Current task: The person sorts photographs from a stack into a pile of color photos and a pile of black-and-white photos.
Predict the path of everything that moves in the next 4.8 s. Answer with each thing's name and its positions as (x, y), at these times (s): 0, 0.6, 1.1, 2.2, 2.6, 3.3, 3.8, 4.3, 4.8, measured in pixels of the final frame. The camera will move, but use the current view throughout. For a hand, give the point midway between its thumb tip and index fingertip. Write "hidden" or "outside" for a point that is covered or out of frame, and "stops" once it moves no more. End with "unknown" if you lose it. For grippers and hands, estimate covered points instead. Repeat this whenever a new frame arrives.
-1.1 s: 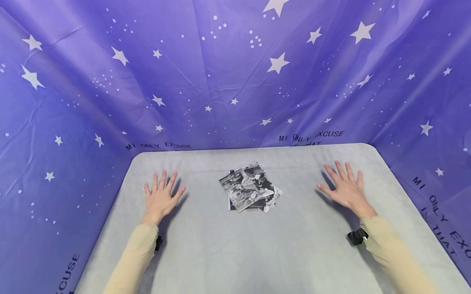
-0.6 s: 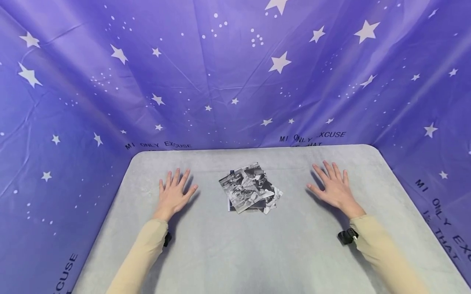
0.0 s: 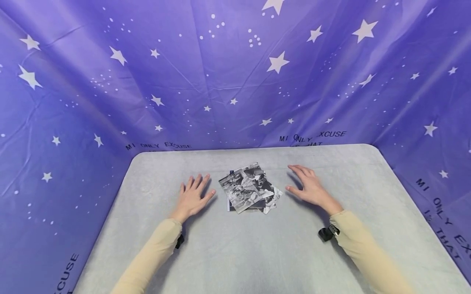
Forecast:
black-and-white photo with a busy light scene: (240, 190) (240, 190) (240, 191) (246, 187) (248, 188) (257, 192) (266, 191) (277, 192) (283, 188)
left hand: (214, 184) (226, 192) (229, 196) (235, 188) (236, 188) (246, 191) (254, 189) (266, 191) (274, 187)
right hand: (292, 177) (270, 182) (257, 184) (260, 184) (262, 188) (271, 187) (281, 188) (293, 190) (302, 187)

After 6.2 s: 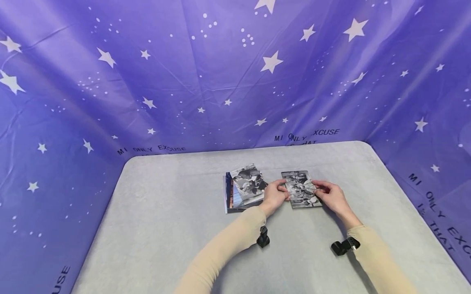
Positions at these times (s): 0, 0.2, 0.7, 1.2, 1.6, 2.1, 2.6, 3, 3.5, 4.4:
left hand: (292, 188) (292, 190) (290, 191) (289, 190) (274, 185) (262, 187) (246, 188) (242, 188) stops
right hand: (318, 187) (319, 188) (317, 189) (318, 187) (314, 186) (308, 183) (297, 183) (283, 183) (267, 181) (266, 187)

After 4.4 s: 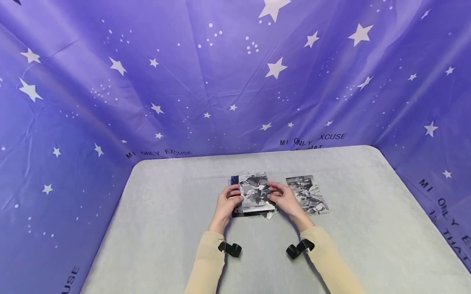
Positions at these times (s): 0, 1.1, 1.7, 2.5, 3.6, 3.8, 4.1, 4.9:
black-and-white photo with dark figures: (255, 190) (243, 195) (232, 198) (219, 198) (199, 199) stops
left hand: (244, 193) (232, 196) (221, 200) (208, 201) (189, 200) (187, 201) (186, 204) (187, 200)
right hand: (271, 191) (256, 191) (245, 194) (231, 195) (212, 197) (210, 199) stops

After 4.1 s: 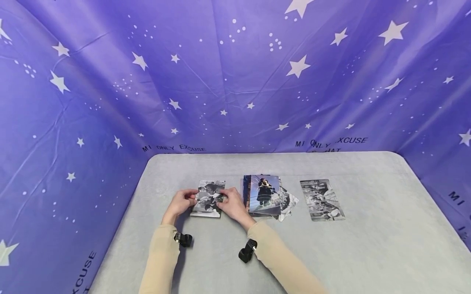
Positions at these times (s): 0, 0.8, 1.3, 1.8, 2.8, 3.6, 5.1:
black-and-white photo with dark figures: (208, 198) (210, 198) (210, 199) (210, 199) (210, 198) (233, 194) (297, 197)
left hand: (198, 200) (200, 196) (209, 196) (217, 197) (201, 193) (223, 192) (285, 195)
right hand: (221, 199) (223, 198) (228, 198) (238, 200) (223, 201) (246, 193) (312, 197)

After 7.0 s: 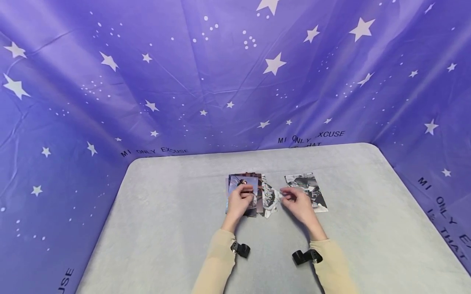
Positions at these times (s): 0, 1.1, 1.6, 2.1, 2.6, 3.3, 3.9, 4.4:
blue color photo of a couple on a ship: (243, 195) (241, 197) (233, 198) (209, 201) (197, 201) stops
left hand: (255, 192) (229, 197) (221, 199) (197, 202) (185, 203) (186, 200) (191, 199) (216, 197)
right hand: (286, 196) (258, 198) (249, 199) (223, 200) (212, 202) (213, 204) (238, 200) (257, 194)

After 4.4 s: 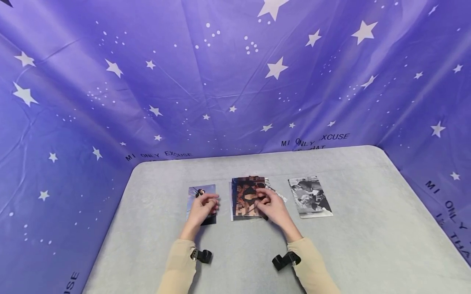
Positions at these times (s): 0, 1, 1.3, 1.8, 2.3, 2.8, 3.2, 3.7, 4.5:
reddish-brown color photo: (251, 198) (251, 199) (251, 199) (250, 201) (243, 197) (226, 199) (213, 200) (205, 204) (201, 206)
left hand: (219, 201) (237, 200) (236, 200) (238, 200) (230, 199) (216, 201) (203, 203) (194, 206) (189, 207)
right hand: (260, 198) (267, 200) (267, 200) (267, 200) (256, 197) (240, 199) (227, 199) (218, 204) (214, 207)

